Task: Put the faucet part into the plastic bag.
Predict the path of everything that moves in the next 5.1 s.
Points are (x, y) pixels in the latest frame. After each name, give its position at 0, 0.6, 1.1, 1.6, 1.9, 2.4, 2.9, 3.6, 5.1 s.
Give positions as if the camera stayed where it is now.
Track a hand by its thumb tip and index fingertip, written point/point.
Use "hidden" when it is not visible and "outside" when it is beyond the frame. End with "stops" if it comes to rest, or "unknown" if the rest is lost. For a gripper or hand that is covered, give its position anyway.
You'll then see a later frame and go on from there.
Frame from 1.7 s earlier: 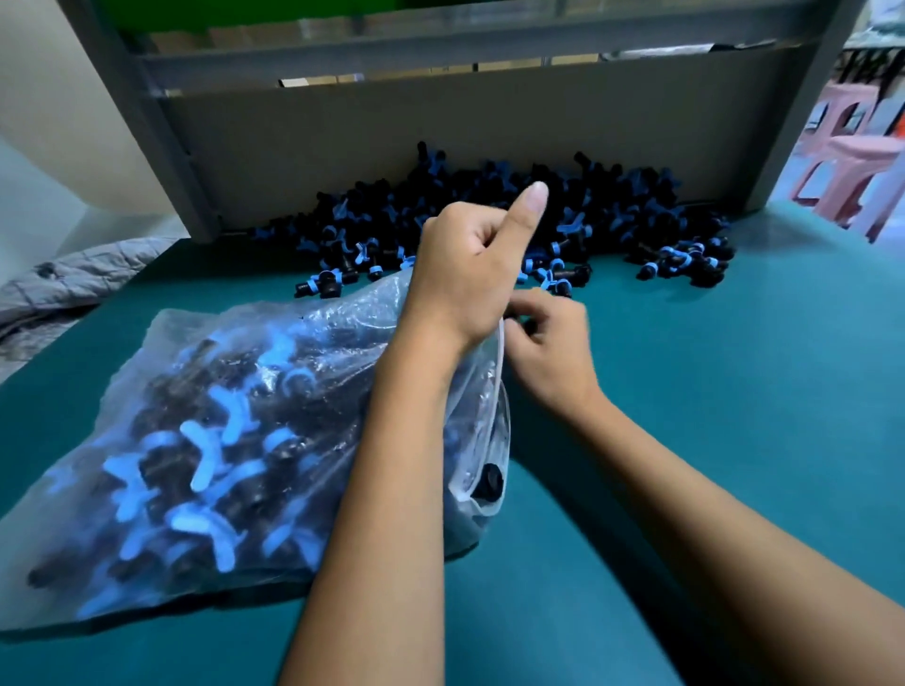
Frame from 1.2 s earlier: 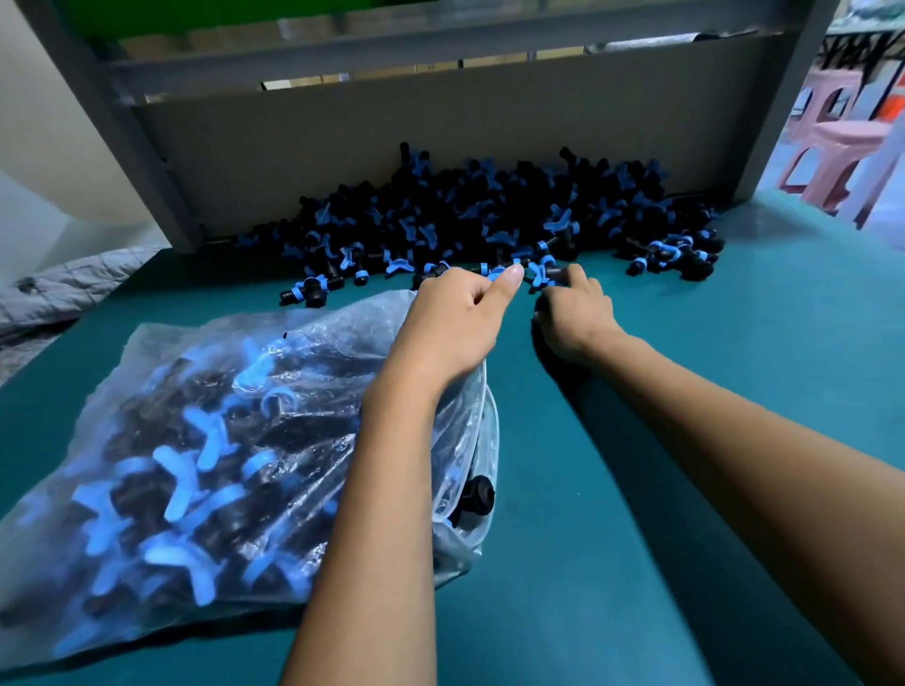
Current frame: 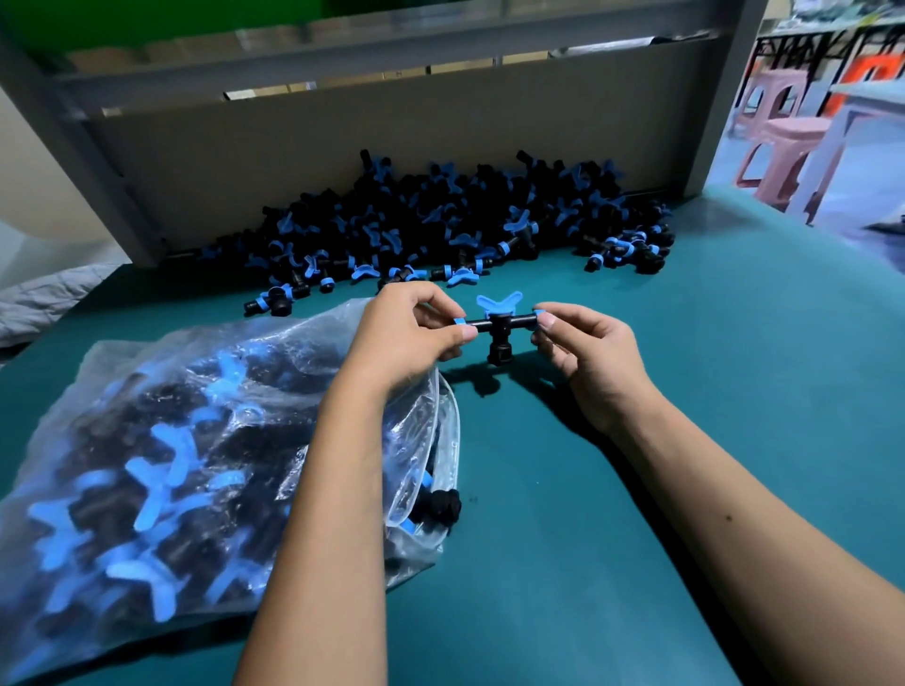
translucent plastic bag of faucet parts: (209, 484) (209, 484) (209, 484) (209, 484) (211, 471) (178, 483) (187, 485) (213, 480) (213, 480)
black faucet valve with blue handle: (499, 325) (504, 328) (507, 304) (529, 289) (475, 361) hidden hidden hidden hidden
black faucet valve with blue handle: (609, 255) (609, 255) (609, 255) (609, 255) (609, 255) (609, 255) (609, 255) (609, 254) (508, 331)
left hand: (468, 335)/(456, 326) (484, 334)/(469, 337) (497, 280)/(486, 321) (478, 273)/(447, 351) (445, 276)/(432, 313) (475, 163)/(466, 215) (457, 190)/(475, 256) (477, 299)/(479, 336) (497, 342)/(483, 327)
right hand: (539, 321)/(538, 313) (541, 316)/(543, 310) (510, 333)/(516, 328) (542, 311)/(529, 313) (488, 371)/(483, 356) unknown

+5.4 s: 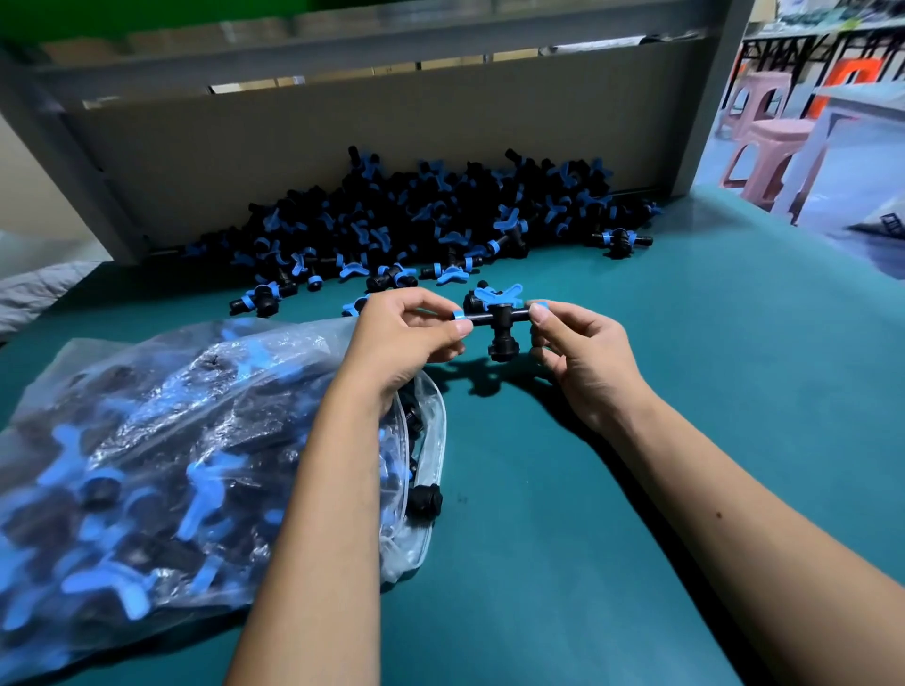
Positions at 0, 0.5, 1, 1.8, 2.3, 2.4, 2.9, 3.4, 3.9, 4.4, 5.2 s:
translucent plastic bag of faucet parts: (191, 484) (191, 484) (191, 484) (161, 477) (165, 479) (165, 480) (182, 485) stops
black faucet valve with blue handle: (501, 318) (505, 316) (508, 284) hidden hidden hidden hidden hidden hidden hidden hidden
black faucet valve with blue handle: (479, 300) (479, 300) (479, 300) (479, 300) (479, 300) (479, 300) (496, 316) (510, 325) (491, 328) (491, 328) (508, 287)
left hand: (466, 332)/(456, 318) (472, 324)/(458, 319) (476, 268)/(470, 299) (494, 180)/(492, 223) (450, 183)/(464, 226) (445, 196)/(461, 239) (453, 279)/(458, 309) (484, 329)/(478, 333) (480, 335)/(469, 325) (480, 349)/(472, 329) (469, 259)/(465, 274)

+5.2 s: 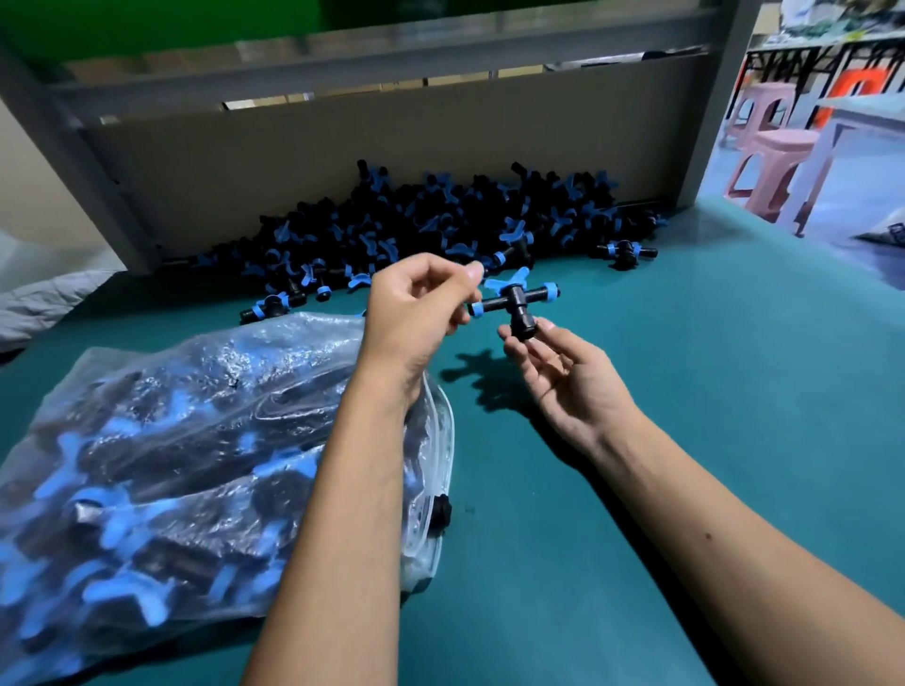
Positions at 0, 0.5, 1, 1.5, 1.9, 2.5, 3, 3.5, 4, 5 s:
translucent plastic bag of faucet parts: (201, 488) (178, 488) (173, 491) (187, 496) (187, 492) (200, 492) (200, 492) (200, 492) (200, 492) (187, 490)
black faucet valve with blue handle: (373, 320) (373, 320) (373, 320) (373, 320) (429, 301) (515, 361) (502, 349) (504, 350) (506, 327) (456, 367)
left hand: (477, 272)/(473, 288) (499, 202)/(501, 219) (376, 194)/(388, 218) (287, 265)/(293, 277) (298, 268)/(306, 281) (502, 339)/(500, 337) (486, 348)/(480, 347) (484, 351)/(485, 349) (460, 327)/(462, 342) (423, 170)/(457, 212)
right hand: (532, 326)/(522, 327) (406, 393)/(404, 390) (369, 361)/(379, 381) (371, 349)/(360, 290) (428, 313)/(440, 283) (528, 314)/(510, 350) (522, 346)/(521, 337) (519, 347)/(511, 335) (522, 344)/(524, 305) (477, 339)/(479, 350)

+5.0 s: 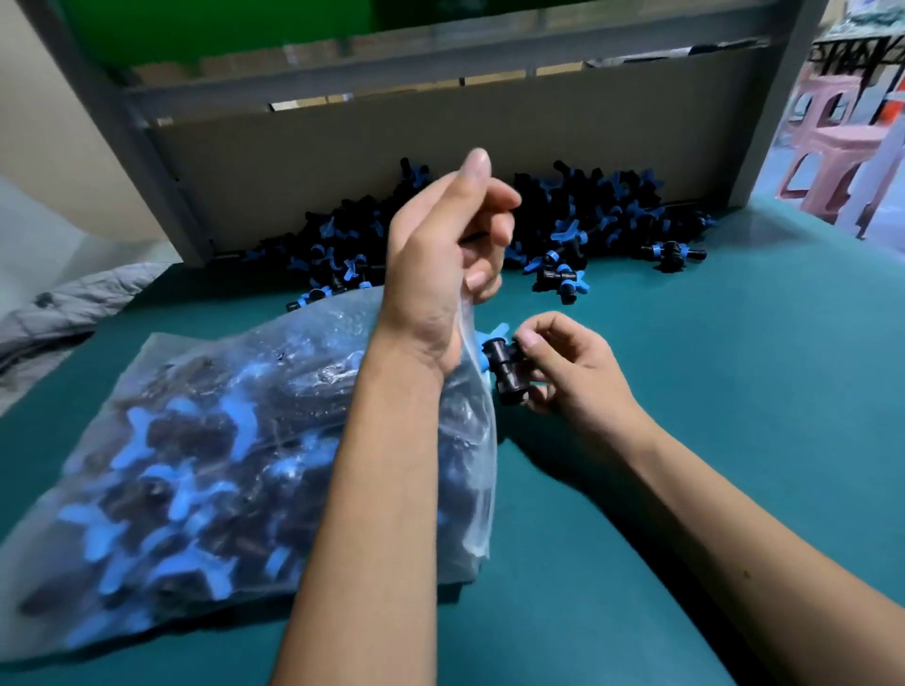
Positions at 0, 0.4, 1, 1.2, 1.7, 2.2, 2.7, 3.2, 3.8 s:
translucent plastic bag of faucet parts: (247, 470) (207, 468) (237, 470) (238, 477) (248, 477) stops
black faucet valve with blue handle: (563, 280) (563, 280) (563, 280) (563, 280) (548, 311) (537, 337) (551, 334) (535, 346) (540, 323)
left hand: (477, 168)/(509, 210) (518, 155)/(531, 194) (473, 205)/(486, 240) (463, 264)/(475, 293) (474, 293)/(480, 321) (518, 322)/(520, 327) (523, 340)/(513, 334) (531, 354)/(515, 343) (531, 319)/(511, 331)

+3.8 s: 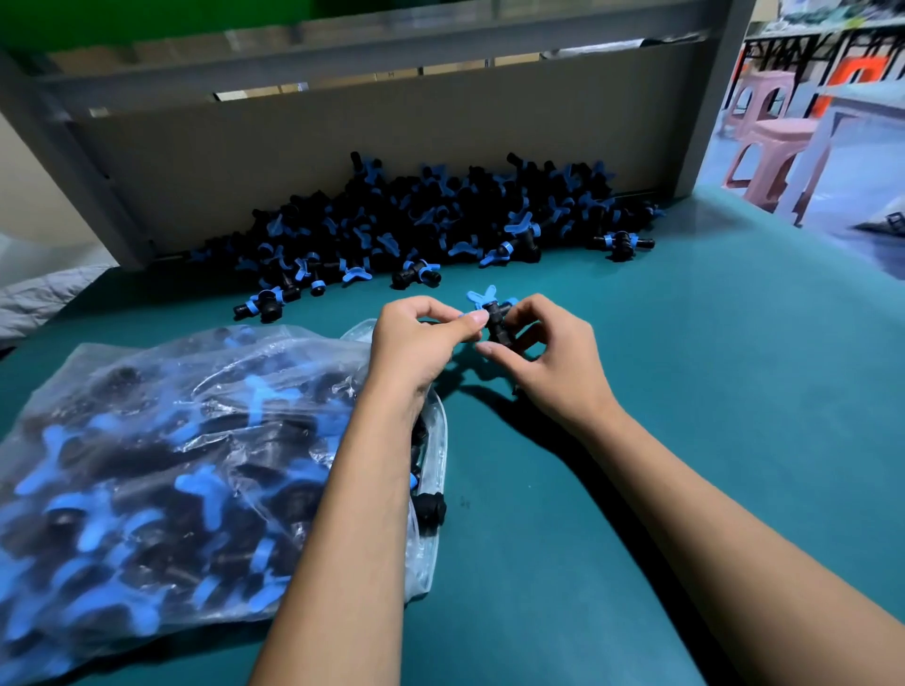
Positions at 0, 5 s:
translucent plastic bag of faucet parts: (194, 491) (423, 146)
right hand: (483, 343)/(511, 335) outside

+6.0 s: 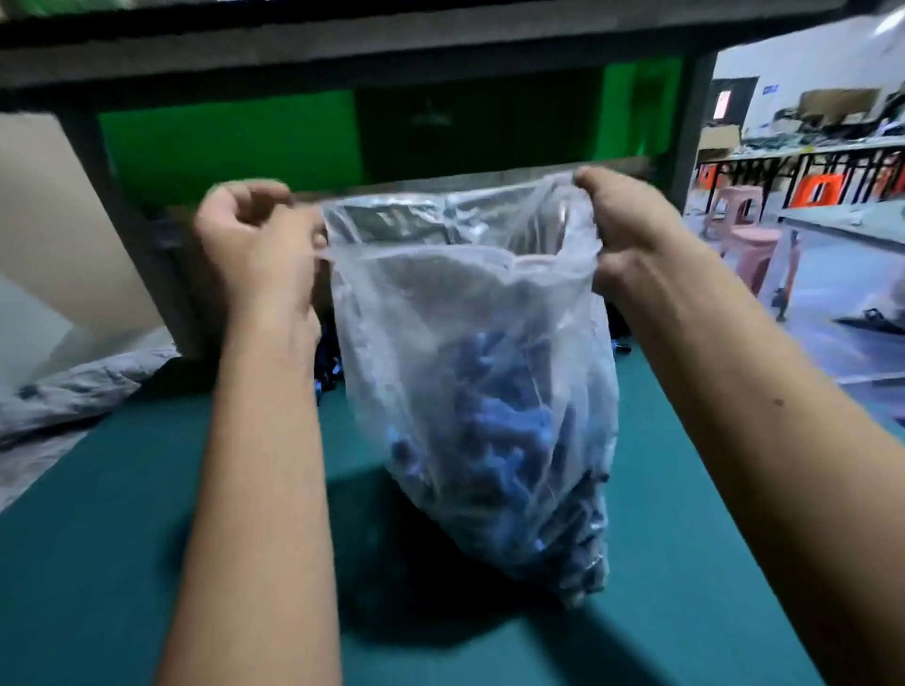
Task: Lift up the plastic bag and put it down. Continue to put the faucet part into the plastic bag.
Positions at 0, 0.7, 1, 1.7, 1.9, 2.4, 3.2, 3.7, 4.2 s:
translucent plastic bag of faucet parts: (481, 382) (417, 400) (207, 444) (278, 477) (299, 479) stops
black faucet valve with blue handle: hidden hidden hidden hidden hidden (537, 358) (535, 402) stops
left hand: (316, 208)/(288, 188) (272, 268)/(262, 257) (292, 213)/(300, 208) (513, 370)/(529, 336) (521, 405)/(521, 389) (517, 407)/(518, 397) (521, 401)/(513, 405) (524, 401)/(505, 394) (531, 403)/(519, 393)
right hand: (568, 179)/(579, 179) (448, 289)/(451, 285) (382, 390)/(374, 374) (524, 395)/(521, 397) (526, 382)/(525, 357) (532, 369)/(532, 346) (548, 393)/(545, 395) (546, 397)/(544, 397) (545, 402)/(549, 396)

